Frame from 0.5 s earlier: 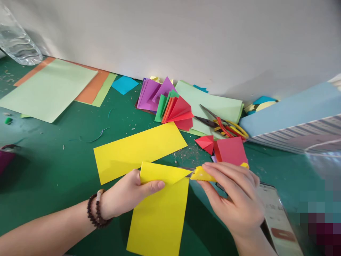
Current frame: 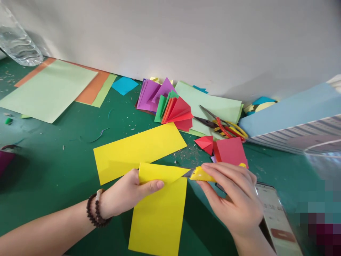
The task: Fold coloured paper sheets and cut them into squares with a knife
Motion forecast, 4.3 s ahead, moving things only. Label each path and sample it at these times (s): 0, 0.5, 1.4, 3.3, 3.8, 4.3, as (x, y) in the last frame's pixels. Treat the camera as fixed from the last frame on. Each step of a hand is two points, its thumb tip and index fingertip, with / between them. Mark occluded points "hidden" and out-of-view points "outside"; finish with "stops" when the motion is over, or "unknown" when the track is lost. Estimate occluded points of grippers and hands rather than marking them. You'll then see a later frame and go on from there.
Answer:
yellow utility knife: (205, 174) (200, 174) (201, 176) (201, 175) (196, 177) (203, 174)
small yellow paper square with diagonal fold: hidden (162, 175) (163, 178) (164, 177) (168, 181) (167, 180)
right hand: (199, 175)/(202, 169) (196, 174)/(199, 169) (196, 175)/(198, 170) (197, 175)/(200, 169) (193, 178)/(195, 172) (199, 175)/(201, 170)

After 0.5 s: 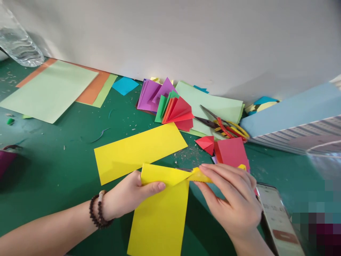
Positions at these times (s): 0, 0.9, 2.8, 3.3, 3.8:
small yellow paper square with diagonal fold: (163, 176) (163, 178) (165, 178) (168, 182) (168, 180)
left hand: (168, 184)/(165, 191) (167, 179)/(140, 191) (171, 182)/(150, 195) (167, 180)/(150, 197) (167, 177)/(149, 197)

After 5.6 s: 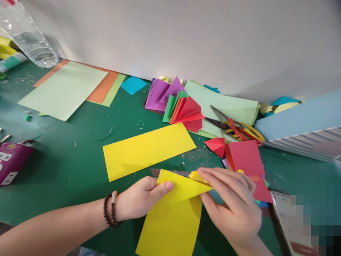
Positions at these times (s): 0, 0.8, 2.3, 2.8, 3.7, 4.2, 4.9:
yellow utility knife: (198, 177) (214, 170) (209, 156) stops
yellow rectangular paper sheet: hidden (170, 221) (170, 186) stops
small yellow paper square with diagonal fold: hidden (179, 189) (173, 176) (209, 188) (202, 187) (197, 179) (197, 188)
right hand: (206, 179)/(197, 171) (213, 173)/(214, 166) (201, 190)/(180, 180) (222, 186)/(223, 198) (231, 196)/(195, 184) (218, 187)/(201, 186) (215, 189)/(202, 177)

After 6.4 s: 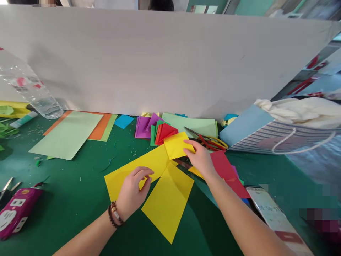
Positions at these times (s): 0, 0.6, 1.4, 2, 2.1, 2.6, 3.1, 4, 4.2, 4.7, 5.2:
yellow rectangular paper sheet: (168, 201) (168, 201) (168, 201) (173, 199) (174, 199) (174, 201) (180, 219) (182, 241) (181, 239) (170, 220) (168, 224)
small yellow paper square with diagonal fold: (177, 145) (193, 140) (169, 143) (176, 138) stops
left hand: (149, 178)/(155, 175) (161, 160)/(164, 156) (166, 142)/(165, 136) (167, 198)/(163, 179) (165, 197)/(163, 178) (164, 191)/(166, 175) (169, 188)/(163, 173) outside/(165, 225) outside/(186, 234) outside/(188, 233) (175, 242)/(185, 231)
right hand: (183, 145)/(183, 141) (194, 141)/(195, 139) (170, 144)/(173, 140) (186, 184)/(186, 172) (186, 185)/(186, 173) (189, 184)/(185, 173) (184, 184)/(180, 177) (211, 244)/(195, 241) (207, 245)/(195, 233) (194, 215)/(191, 197) (205, 246)/(195, 234)

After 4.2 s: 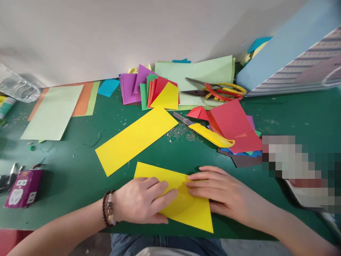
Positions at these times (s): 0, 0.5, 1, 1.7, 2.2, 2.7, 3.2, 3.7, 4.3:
yellow rectangular paper sheet: (173, 196) (162, 181) (162, 183) (164, 183) (163, 184) (163, 184) (164, 184) (166, 185) (161, 181)
left hand: (172, 225)/(176, 193) (167, 212)/(179, 193) (166, 200)/(176, 190) (165, 199)/(177, 188) (166, 197)/(177, 187) (167, 199)/(176, 187) (168, 199)/(176, 187) (167, 199)/(176, 188) (170, 195)/(176, 186)
right hand: (198, 201)/(186, 191) (185, 177)/(183, 160) (196, 201)/(186, 192) (192, 199)/(182, 188) (192, 199)/(181, 188) (191, 197)/(181, 188) (191, 199)/(182, 189) (193, 204)/(182, 194) (207, 195)/(196, 185)

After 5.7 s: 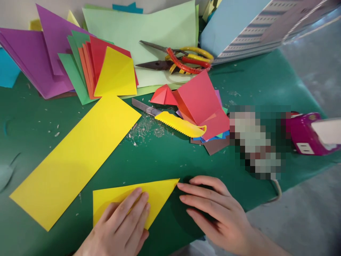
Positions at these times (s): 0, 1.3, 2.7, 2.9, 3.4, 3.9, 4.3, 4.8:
right hand: (193, 204)/(181, 199) (193, 208)/(181, 201) (181, 182)/(177, 179) (181, 182)/(177, 178) (179, 182)/(178, 179) (178, 182)/(179, 178) (183, 181)/(181, 178) (176, 188)/(176, 192)

